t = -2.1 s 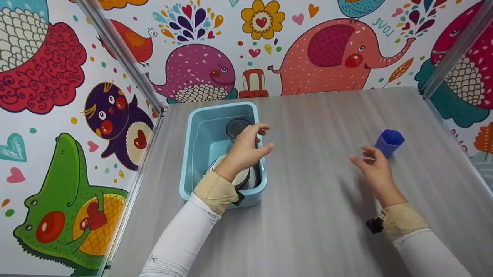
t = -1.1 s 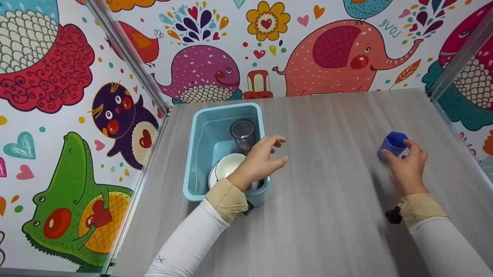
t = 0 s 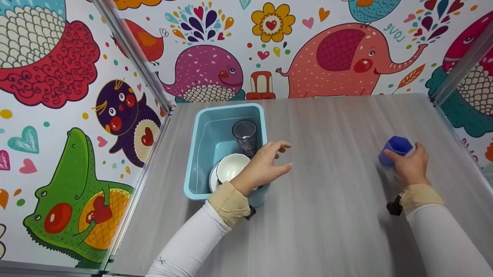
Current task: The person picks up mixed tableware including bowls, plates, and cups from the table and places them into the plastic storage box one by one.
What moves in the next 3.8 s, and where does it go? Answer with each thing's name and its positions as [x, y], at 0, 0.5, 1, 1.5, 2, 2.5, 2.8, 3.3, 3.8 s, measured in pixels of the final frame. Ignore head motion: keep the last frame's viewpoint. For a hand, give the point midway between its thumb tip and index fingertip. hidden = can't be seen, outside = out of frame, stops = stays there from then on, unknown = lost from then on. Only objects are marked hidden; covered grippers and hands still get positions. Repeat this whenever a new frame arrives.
blue hexagonal plastic cup: [395, 150] [396, 150] [398, 150] [395, 151] [386, 150] [374, 150] [365, 151] [346, 156] [329, 161]
left hand: [291, 159] [293, 160] [292, 161] [290, 160] [291, 158] [295, 158] [297, 158] [303, 159] [305, 160]
right hand: [404, 149] [404, 150] [407, 149] [404, 149] [393, 149] [378, 149] [369, 150] [349, 156] [331, 161]

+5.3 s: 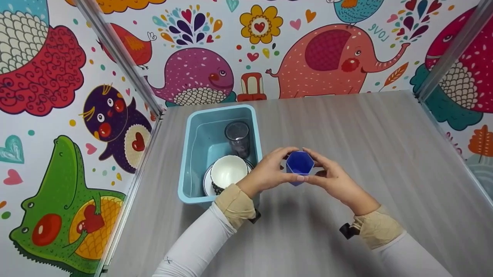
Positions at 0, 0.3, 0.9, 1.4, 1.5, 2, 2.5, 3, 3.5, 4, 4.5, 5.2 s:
blue hexagonal plastic cup: [299, 165] [298, 165] [291, 156] [282, 143] [280, 141] [266, 134] [250, 128] [240, 120] [237, 118] [235, 118] [237, 123] [238, 127]
left hand: [302, 167] [300, 166] [294, 156] [284, 143] [282, 141] [268, 133] [253, 127] [241, 119] [237, 116] [236, 117] [237, 123] [237, 129]
right hand: [302, 166] [301, 166] [292, 170] [278, 177] [275, 177] [258, 182] [256, 189] stops

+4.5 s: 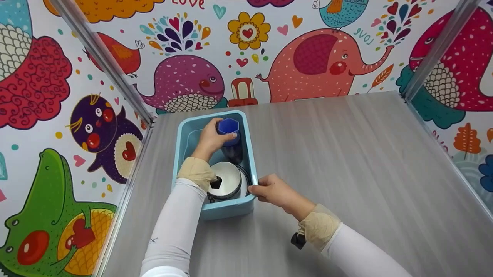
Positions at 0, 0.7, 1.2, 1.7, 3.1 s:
left hand: [228, 129] [229, 135] [228, 137] [226, 137] [253, 129]

